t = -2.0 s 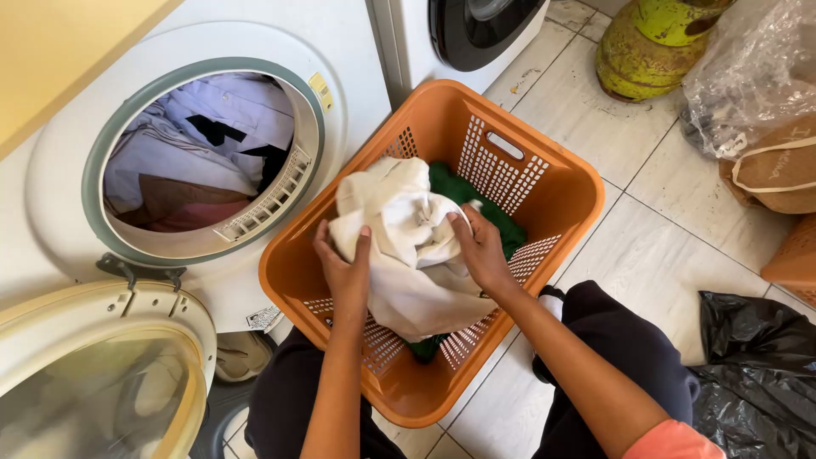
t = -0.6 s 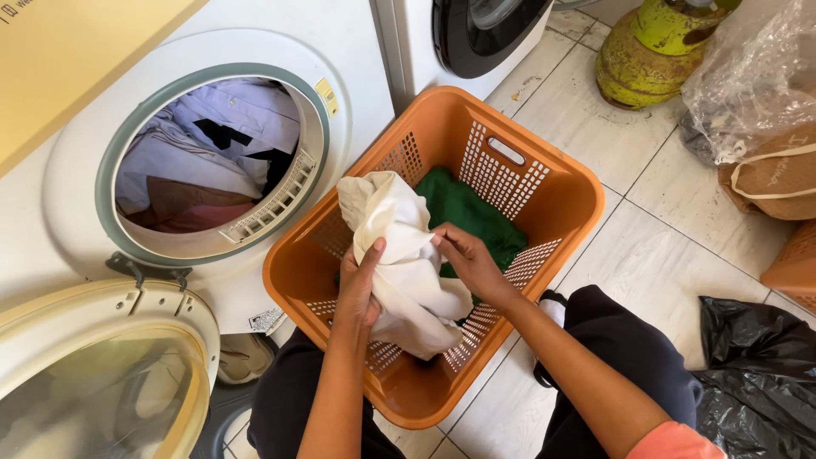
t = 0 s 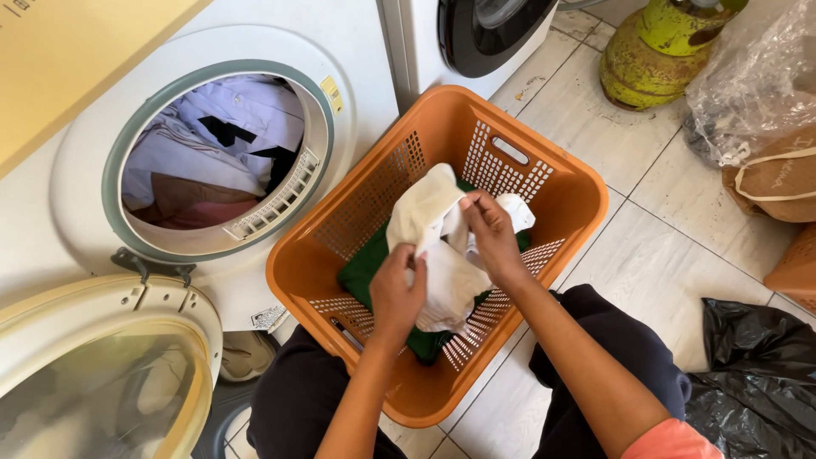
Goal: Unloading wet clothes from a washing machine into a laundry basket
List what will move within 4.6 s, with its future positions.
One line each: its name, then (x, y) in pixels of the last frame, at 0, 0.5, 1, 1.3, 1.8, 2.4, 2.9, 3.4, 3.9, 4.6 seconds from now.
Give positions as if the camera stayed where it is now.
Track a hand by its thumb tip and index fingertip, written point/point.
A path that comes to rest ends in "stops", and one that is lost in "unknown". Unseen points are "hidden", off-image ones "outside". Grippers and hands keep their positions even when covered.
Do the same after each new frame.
cream shorts with blue-lined waistband: (440, 249) (430, 262) (409, 293) (391, 295) (404, 279) (412, 287) (428, 277) (440, 274) (406, 250) (413, 290)
left hand: (425, 258)/(421, 257) (357, 235)/(359, 241) (397, 247)/(386, 270) (369, 241)/(372, 226) (381, 226)/(404, 210) (370, 284)/(369, 267) (429, 286)/(379, 241) (354, 253)/(355, 229) (247, 227)/(240, 202) (292, 210)/(306, 199)
right hand: (466, 201)/(458, 208) (475, 194)/(471, 199) (394, 311)/(392, 313) (392, 341)/(389, 342) (461, 258)/(434, 196) (451, 227)/(441, 225) (429, 232)/(411, 232) (517, 232)/(496, 182) (573, 197)/(567, 186) (570, 199)/(535, 202)

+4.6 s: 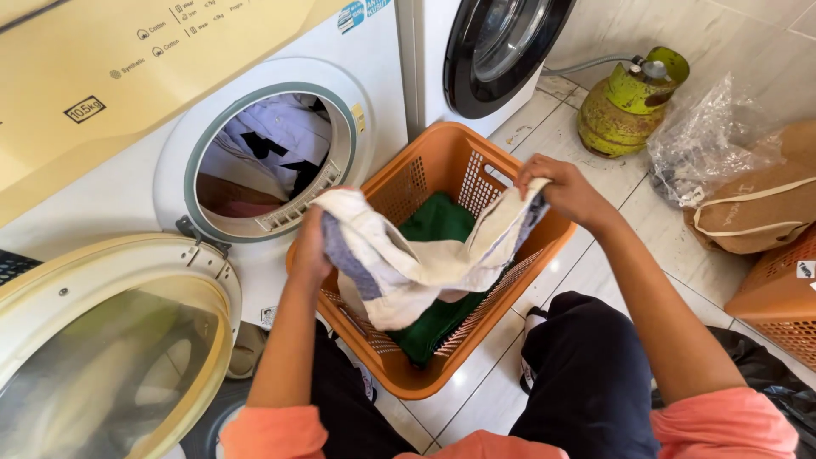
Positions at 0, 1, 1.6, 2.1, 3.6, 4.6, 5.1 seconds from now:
cream shorts with blue-lined waistband: (421, 261) (440, 237) (470, 221) (450, 254) (412, 261) (419, 271) (419, 271)
white towel with brown stripes: (236, 168) (236, 168) (236, 168) (236, 168) (236, 168) (236, 168) (252, 150)
left hand: (329, 191)/(338, 187) (416, 252)/(386, 196) (397, 233)/(398, 223) (397, 266)/(391, 256) (378, 270)/(378, 262) (286, 218)/(305, 216) (300, 228)/(291, 218)
right hand: (547, 194)/(519, 195) (454, 204)/(439, 161) (530, 183)/(516, 136) (542, 206)/(523, 186) (317, 218)/(295, 202) (303, 209)/(300, 198) (301, 198)/(297, 190)

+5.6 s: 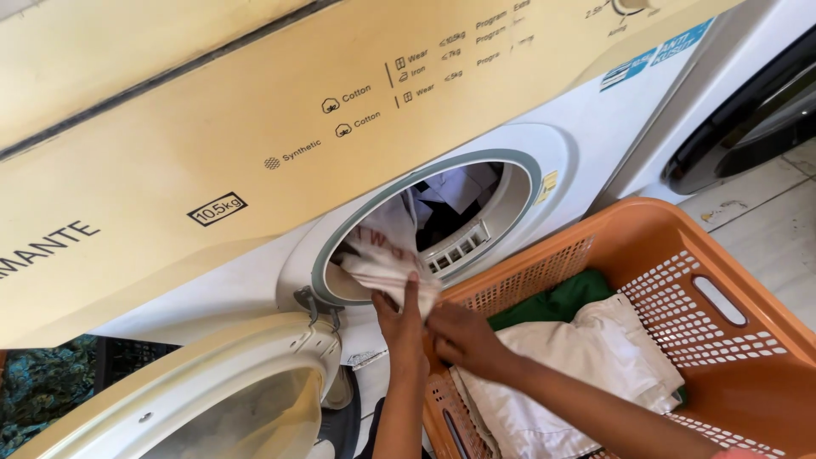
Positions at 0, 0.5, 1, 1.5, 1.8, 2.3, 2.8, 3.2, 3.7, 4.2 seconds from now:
white towel with brown stripes: (389, 255) (518, 299) (702, 354) (713, 343) (725, 352) (776, 402) (784, 356) (694, 390) (622, 379) (647, 392)
left hand: (412, 280)/(387, 275) (525, 338)/(536, 325) (575, 318)/(563, 291) (585, 328)/(574, 290) (577, 349)/(571, 296) (591, 318)/(553, 302) (613, 340)/(528, 283) (521, 274)/(514, 269) (434, 234)/(418, 232) (446, 309)/(442, 251)
right hand: (438, 339)/(440, 336) (527, 275)/(518, 257) (644, 311)/(659, 279) (629, 337)/(673, 288) (642, 339)/(680, 280) (770, 306)/(740, 292) (763, 301)/(750, 264) (784, 278)/(761, 267) (732, 317)/(755, 275) (794, 321)/(804, 266)

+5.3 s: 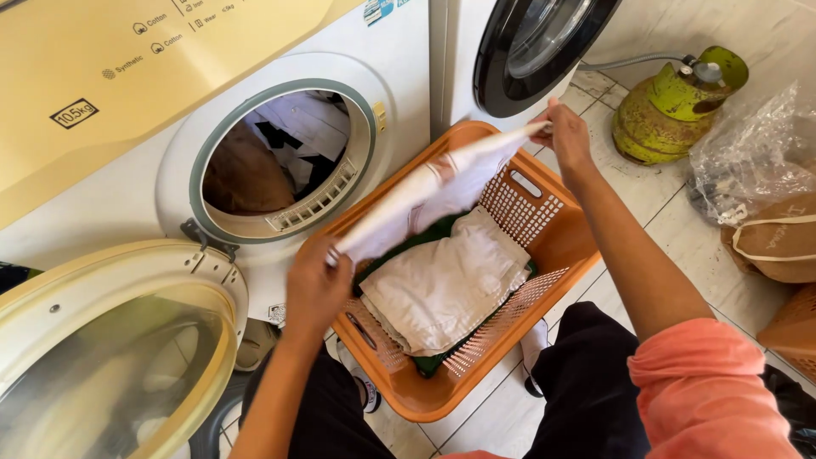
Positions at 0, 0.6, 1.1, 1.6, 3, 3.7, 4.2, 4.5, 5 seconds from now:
white towel with brown stripes: (436, 189) (446, 270) (435, 282) stops
tan garment: (245, 176) (245, 176) (245, 176) (271, 206) (286, 157) (352, 183) (414, 196) (466, 231) (488, 234)
left hand: (344, 253)/(344, 243) (441, 334)/(438, 326) (314, 222)/(313, 227) (303, 216)/(292, 220) (334, 215)/(326, 206) (399, 218)/(401, 217) (411, 199)/(428, 228) (407, 196)/(424, 206) (468, 230)/(465, 235)
right hand: (551, 100)/(535, 120) (527, 263)/(517, 248) (343, 222)/(335, 207) (304, 217)/(307, 216) (346, 137)/(338, 142) (416, 181)/(399, 197) (473, 185)/(463, 175) (532, 230)/(522, 214) (522, 212)/(518, 203)

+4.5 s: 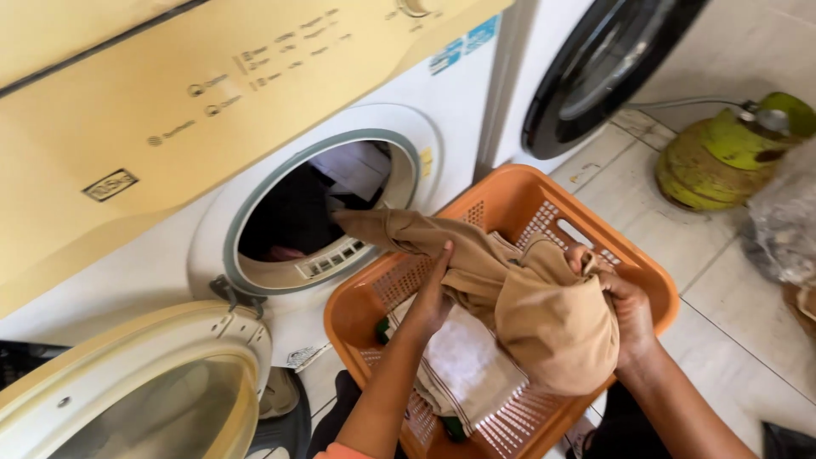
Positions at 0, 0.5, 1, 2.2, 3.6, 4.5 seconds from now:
tan garment: (535, 303) (591, 321) (533, 306) (499, 305) (514, 317) (548, 320)
left hand: (447, 238)/(460, 245) (519, 284)/(512, 286) (436, 269)/(424, 269) (432, 260)/(439, 252) (461, 260)/(466, 263) (497, 285)/(499, 284)
right hand: (588, 285)/(575, 265) (572, 260)/(565, 248) (541, 254)/(529, 242) (501, 273)/(500, 259) (486, 303)/(489, 252) (514, 265)/(514, 241)

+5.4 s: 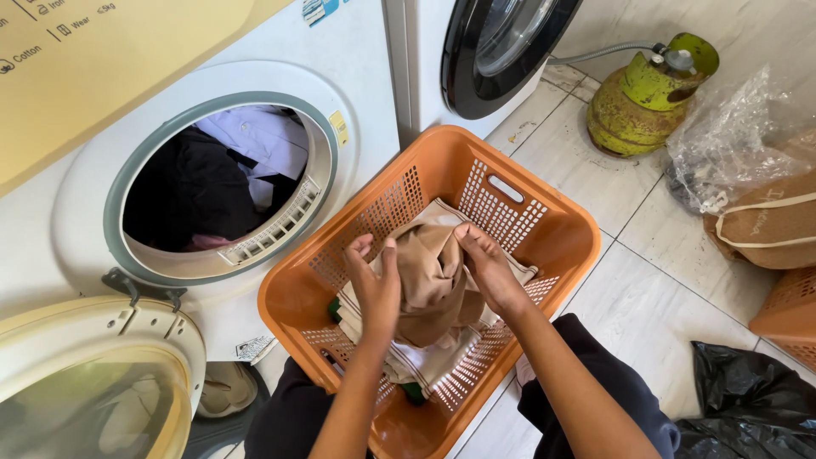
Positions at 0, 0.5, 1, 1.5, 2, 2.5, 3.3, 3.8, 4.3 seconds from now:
tan garment: (431, 280) (441, 271) (424, 273) (425, 271) (435, 268) (425, 272) (437, 265) (426, 274) (419, 264)
left hand: (393, 242)/(372, 239) (421, 257)/(427, 247) (403, 244)/(407, 233) (387, 235)/(394, 226) (430, 249)/(427, 248) (395, 238)/(398, 237) (420, 245)/(416, 240) (388, 234)/(399, 239) (364, 230)/(378, 230)
right hand: (462, 236)/(452, 248) (488, 215)/(477, 220) (425, 257)/(428, 235) (452, 231)/(444, 235) (454, 218)/(447, 234) (429, 245)/(443, 228) (451, 217)/(447, 220) (454, 225)/(453, 221) (454, 217)/(447, 223)

